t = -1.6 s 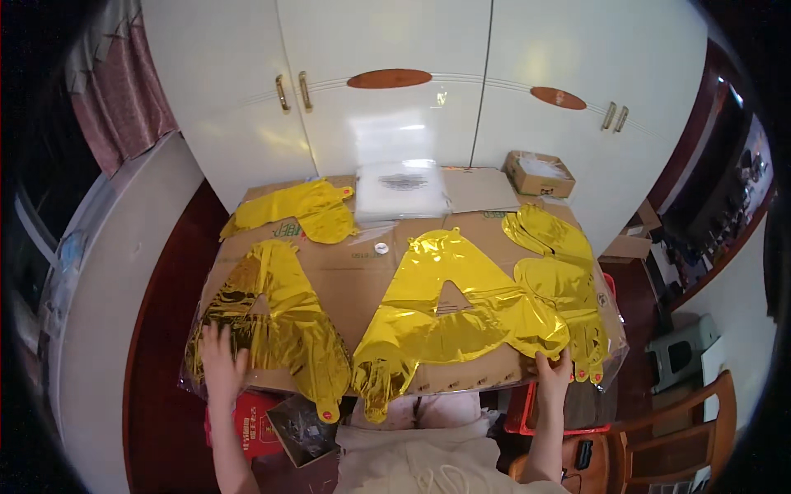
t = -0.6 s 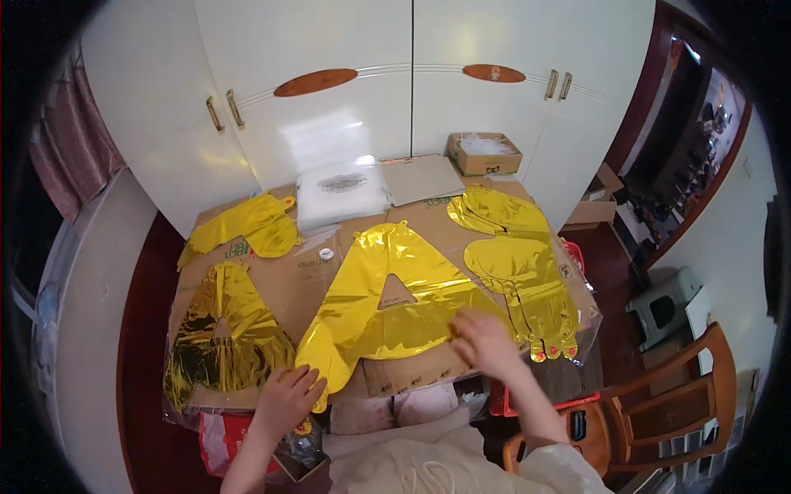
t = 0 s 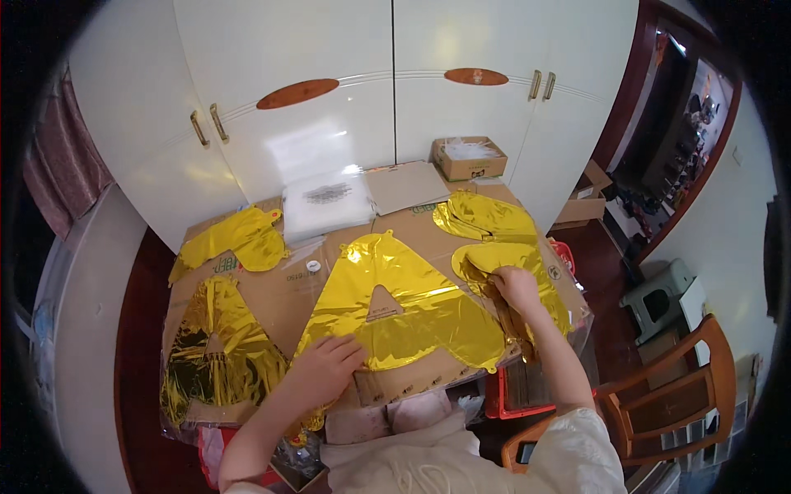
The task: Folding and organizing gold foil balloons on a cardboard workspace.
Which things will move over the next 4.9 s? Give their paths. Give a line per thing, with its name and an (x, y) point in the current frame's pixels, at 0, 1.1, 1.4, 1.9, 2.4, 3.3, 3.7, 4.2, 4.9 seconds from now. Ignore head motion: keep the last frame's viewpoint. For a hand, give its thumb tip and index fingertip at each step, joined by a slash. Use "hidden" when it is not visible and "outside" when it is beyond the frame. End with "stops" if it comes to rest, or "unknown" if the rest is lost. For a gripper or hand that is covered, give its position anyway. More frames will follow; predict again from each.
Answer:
gold foil number balloon: (519, 282) (591, 177) (612, 144) (586, 168) (534, 200) (402, 331) (391, 326) stops
left hand: (351, 371)/(366, 352) (494, 314)/(500, 287) (495, 315)/(500, 286) (502, 261)/(498, 253) (465, 196)/(475, 204) (412, 345)/(435, 341) (397, 362)/(409, 353) (402, 387)/(415, 376) (412, 421)/(418, 412)
right hand: (494, 278)/(497, 276) (619, 139)/(617, 142) (642, 108)/(638, 111) (619, 138)/(615, 141) (570, 172)/(565, 174) (353, 290)/(340, 285) (379, 299)/(373, 278) (394, 320)/(391, 298) (395, 315)/(390, 287)

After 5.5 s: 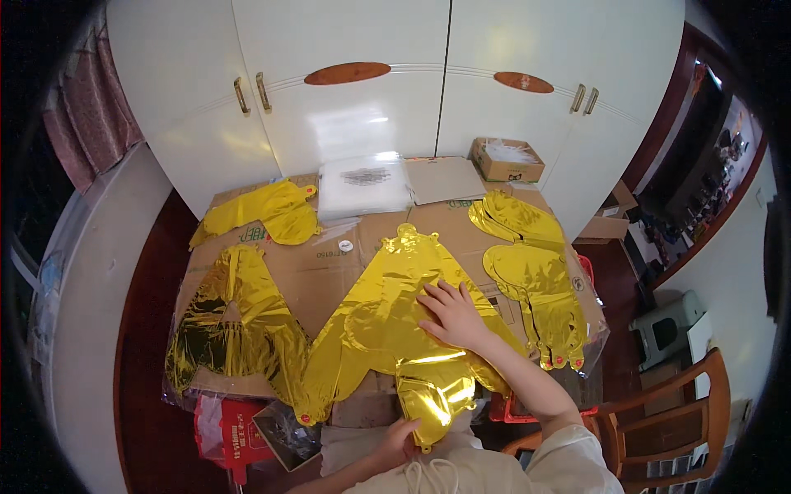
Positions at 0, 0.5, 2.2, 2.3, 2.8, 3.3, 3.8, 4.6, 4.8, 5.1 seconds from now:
gold foil number balloon: (423, 336) (419, 326) (397, 303) stops
left hand: (418, 420)/(431, 415) (416, 410)/(425, 403) (307, 361)/(294, 344) (274, 299)/(265, 286) (297, 239)/(296, 238) (291, 233)/(286, 237) (291, 232)/(279, 239) (275, 225)/(269, 224) (278, 229)/(273, 229) (266, 221)/(267, 223)
right hand: (424, 323)/(423, 295) (421, 302)/(421, 276) (424, 301)/(423, 277) (427, 300)/(426, 277) (419, 293)/(415, 271) (320, 249)/(316, 234) (296, 229)/(309, 222) (288, 231)/(294, 215) (278, 230)/(290, 226) (289, 216)/(301, 221)

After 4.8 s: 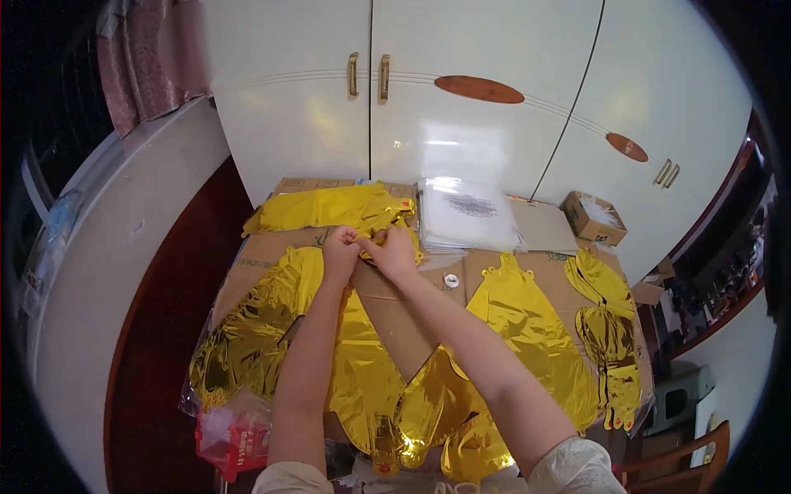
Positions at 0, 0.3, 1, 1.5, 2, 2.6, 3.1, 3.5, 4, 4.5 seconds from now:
gold foil number balloon: (340, 209) (337, 211) (326, 197) (143, 145) (239, 165) (538, 328) (618, 296) (560, 437) (521, 397) (512, 401)
left hand: (361, 239)/(356, 238) (351, 227)/(351, 229) (308, 208)/(309, 208) (94, 151)/(97, 144) (98, 88)/(137, 51) (407, 207)/(408, 201) (468, 328)/(467, 300) (453, 455)/(459, 452) (447, 444)/(462, 430) (433, 443)/(447, 430)
right hand: (364, 242)/(378, 239) (381, 229)/(391, 237) (372, 266)/(375, 244) (370, 267)/(374, 239) (387, 270)/(386, 203) (601, 289)/(581, 281) (665, 236)/(653, 226) (630, 395)/(625, 391) (560, 384)/(553, 380) (554, 389)/(549, 387)

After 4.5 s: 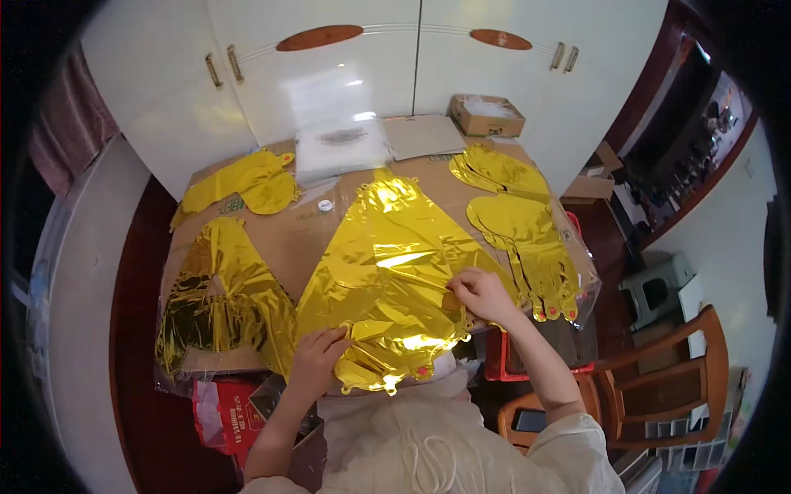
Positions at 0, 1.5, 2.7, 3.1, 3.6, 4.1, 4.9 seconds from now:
gold foil number balloon: (377, 253) (377, 253) (394, 236) (393, 240) (395, 255) stops
left hand: (342, 357)/(348, 341) (320, 304)/(314, 288) (375, 274)/(381, 259) (378, 270)/(381, 253) (379, 277)/(367, 231) (374, 286)/(359, 232) (360, 393)/(359, 375)
right hand: (456, 286)/(453, 284) (408, 251)/(403, 234) (407, 255)/(400, 227) (400, 263)/(391, 247) (399, 266)/(391, 253) (396, 273)/(392, 250) (417, 311)/(405, 297)

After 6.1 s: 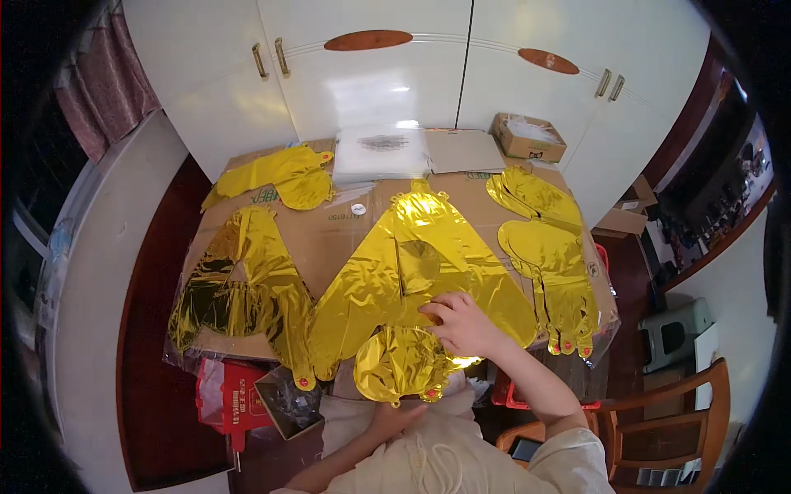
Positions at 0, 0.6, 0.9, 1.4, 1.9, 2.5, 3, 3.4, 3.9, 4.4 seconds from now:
gold foil number balloon: (426, 324) (432, 322) (438, 321) (441, 320) stops
left hand: (423, 409)/(408, 380) (411, 375)/(387, 344) (439, 383)/(428, 340) (448, 386)/(438, 337) (421, 390)/(405, 336) (420, 373)/(413, 330) (409, 362)/(413, 332) (406, 361)/(413, 331) (409, 362)/(419, 333) (415, 361)/(441, 345)
right hand: (441, 338)/(432, 331) (444, 346)/(436, 326) (437, 335)/(425, 310) (446, 331)/(435, 314) (444, 328)/(432, 321) (444, 328)/(428, 318) (451, 382)/(439, 355) (437, 380)/(424, 372) (440, 386)/(429, 374) (436, 388)/(425, 376)

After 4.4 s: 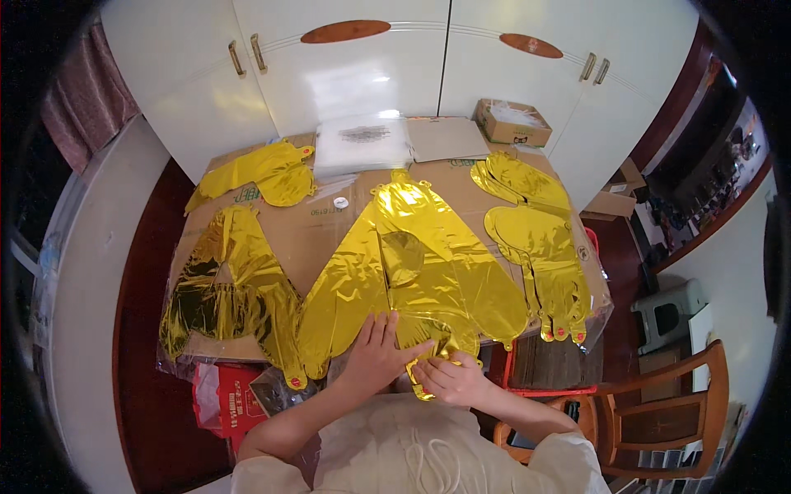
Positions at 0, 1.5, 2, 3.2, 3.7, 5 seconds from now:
gold foil number balloon: (407, 266) (410, 243) (401, 227) stops
gold foil number balloon: (433, 309) (435, 275) (422, 265) (427, 263) stops
left hand: (406, 354)/(431, 337) (404, 348)/(429, 323) (396, 332)/(418, 306) (398, 368)/(406, 311) (405, 384)/(403, 332) (377, 299)/(383, 279)
right hand: (428, 380)/(417, 369) (414, 175)/(418, 165) (410, 168)/(417, 152) (387, 288)/(385, 271) stops

